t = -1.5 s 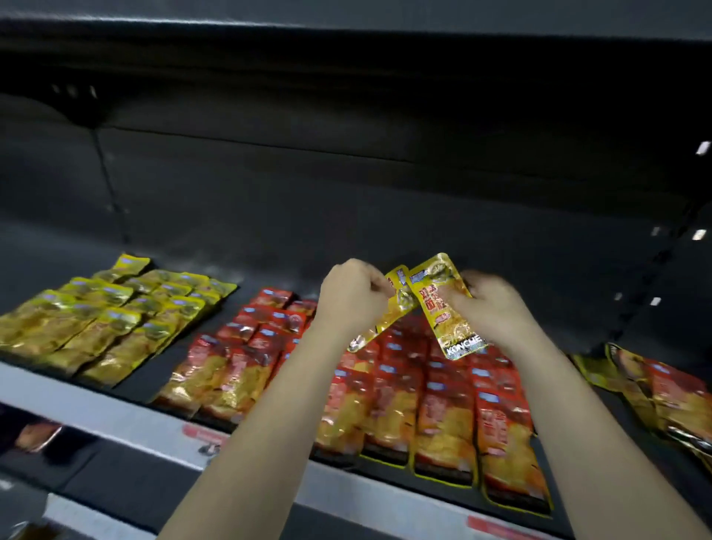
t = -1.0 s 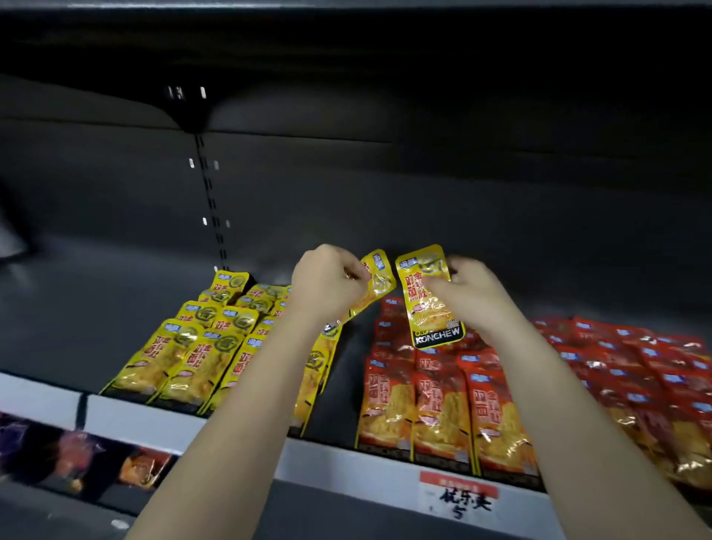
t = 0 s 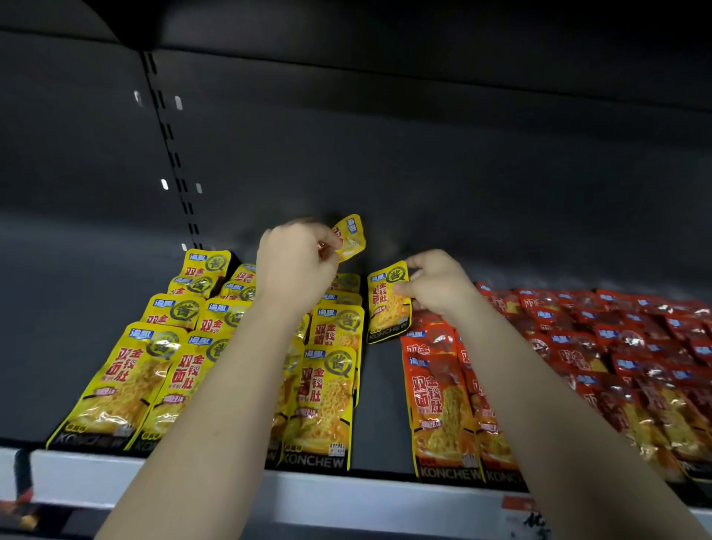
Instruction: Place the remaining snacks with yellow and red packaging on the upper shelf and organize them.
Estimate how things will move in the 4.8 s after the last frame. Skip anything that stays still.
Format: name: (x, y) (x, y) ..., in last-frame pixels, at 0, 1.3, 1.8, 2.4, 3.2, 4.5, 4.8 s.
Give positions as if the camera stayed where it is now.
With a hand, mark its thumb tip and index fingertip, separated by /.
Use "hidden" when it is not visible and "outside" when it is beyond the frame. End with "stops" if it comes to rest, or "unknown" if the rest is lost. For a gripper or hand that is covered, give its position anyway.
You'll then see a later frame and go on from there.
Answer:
yellow snack packet: (388, 301) (395, 308) (399, 307) (399, 308) (410, 298) stops
yellow snack packet: (340, 245) (348, 248) (352, 250) (351, 247) (363, 264) (379, 322) (379, 326)
left hand: (329, 249)/(341, 245) (334, 250)/(346, 246) (338, 252)/(350, 248) (342, 245)/(352, 242) (365, 255)/(358, 211) (384, 313)/(374, 251) (382, 315)/(373, 249)
right hand: (392, 292)/(396, 275) (402, 304)/(395, 287) (399, 299)/(391, 284) (389, 309)/(390, 287) (406, 295)/(408, 275) (413, 282)/(416, 279) (413, 281)/(416, 278)

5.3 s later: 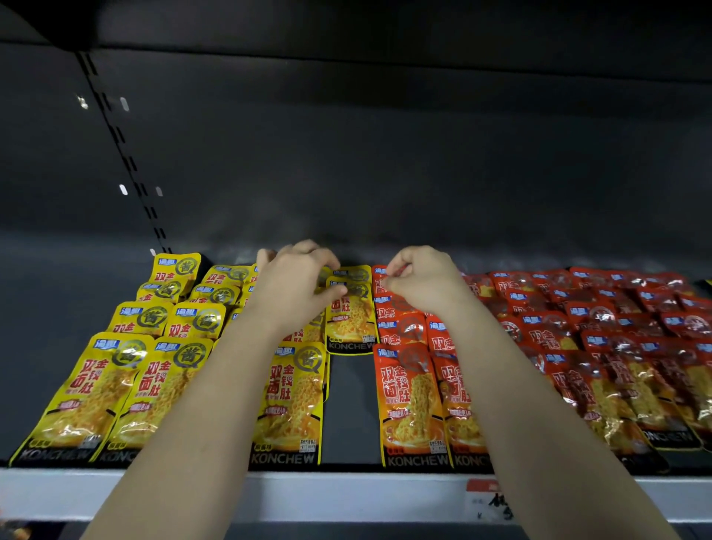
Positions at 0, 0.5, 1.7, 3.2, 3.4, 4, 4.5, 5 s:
left hand: (347, 280)/(339, 259) (451, 264)/(440, 246) outside outside outside outside outside outside
right hand: (385, 277)/(386, 273) (473, 276)/(473, 268) outside outside outside outside outside outside

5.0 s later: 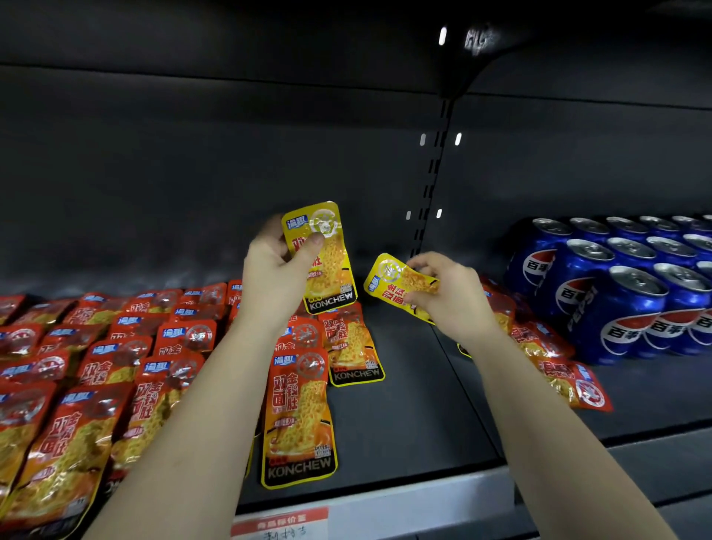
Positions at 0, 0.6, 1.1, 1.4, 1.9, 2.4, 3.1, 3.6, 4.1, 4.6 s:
yellow snack packet: (319, 257) (320, 277) (221, 271) (35, 292) outside outside outside outside outside outside
yellow snack packet: (406, 289) (401, 286) (318, 275) (160, 288) outside outside outside outside outside outside
left hand: (321, 234)/(317, 226) (337, 285)/(323, 261) (234, 257)/(221, 256) (40, 278)/(43, 271) outside outside outside outside outside outside
right hand: (406, 298)/(407, 269) (401, 287)/(401, 273) (315, 269)/(316, 263) (160, 280)/(159, 273) outside outside outside outside outside outside

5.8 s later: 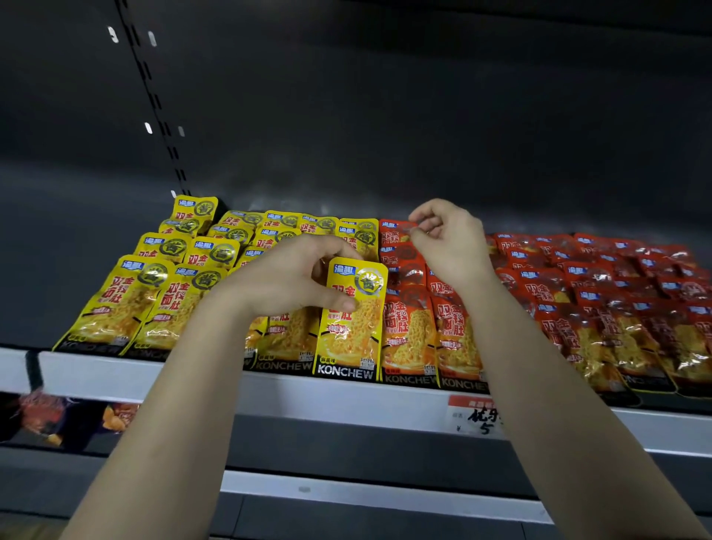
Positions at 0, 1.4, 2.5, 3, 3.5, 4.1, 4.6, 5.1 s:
left hand: (359, 309)/(366, 272) (417, 229)/(415, 221) outside outside outside outside outside outside
right hand: (419, 228)/(411, 221) (456, 238)/(450, 230) outside outside outside outside outside outside

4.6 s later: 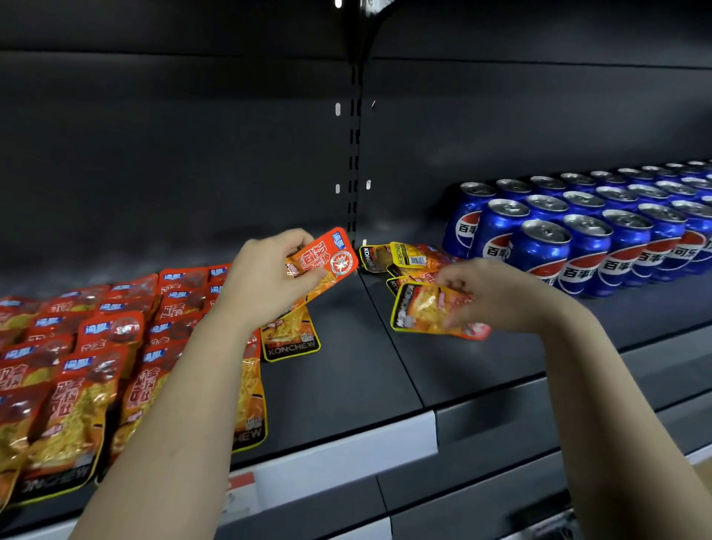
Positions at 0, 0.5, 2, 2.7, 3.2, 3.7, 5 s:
red snack packet: (315, 271) (270, 239) (227, 248) (232, 259) (259, 312) (287, 367) (296, 385)
red snack packet: (438, 311) (355, 251) (289, 346) (283, 313) stops
left hand: (328, 271)/(320, 257) (285, 239)/(271, 220) (242, 244)/(217, 213) (246, 248)/(218, 204) unknown
right hand: (443, 327)/(443, 305) (359, 274)/(355, 235) (286, 324)/(293, 304) (293, 299)/(311, 288) (319, 285)/(324, 281) stops

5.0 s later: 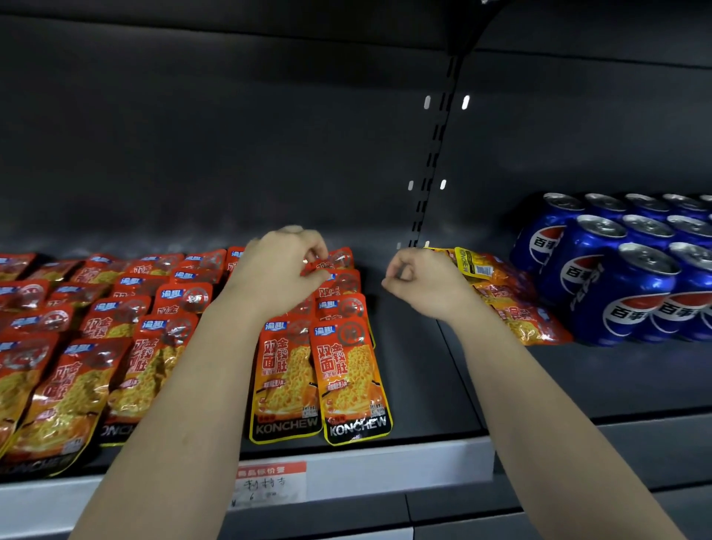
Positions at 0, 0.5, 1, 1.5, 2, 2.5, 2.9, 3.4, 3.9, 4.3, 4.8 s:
red snack packet: (485, 267) (468, 258) (471, 263) (402, 238) (361, 229) (307, 235) (307, 237) (310, 241) (305, 241) (304, 256) (304, 248)
red snack packet: hidden hidden hidden hidden hidden hidden (456, 272) (453, 280) (447, 277) (438, 257) (393, 263)
red snack packet: (443, 261) (443, 261) (443, 261) (442, 263) (440, 265) (438, 267) (426, 284) (430, 284) (425, 298) stops
left hand: (328, 271)/(327, 259) (325, 271)/(326, 262) (326, 266)/(329, 262) (358, 263)/(352, 231) (348, 238)/(340, 218) (312, 202)/(314, 195) (313, 199)/(312, 192) (319, 206)/(312, 199) (316, 208)/(308, 202) (329, 234)/(305, 201) (322, 241)/(311, 198)
right hand: (383, 280)/(389, 281) (441, 274)/(461, 255) (464, 254)/(473, 264) (450, 215)/(444, 226) (418, 252)/(412, 255) (457, 277)/(442, 274) (424, 281)/(466, 266) (420, 295)/(432, 263) (430, 276)/(439, 241) (434, 235)/(444, 218) (388, 257)/(396, 250)

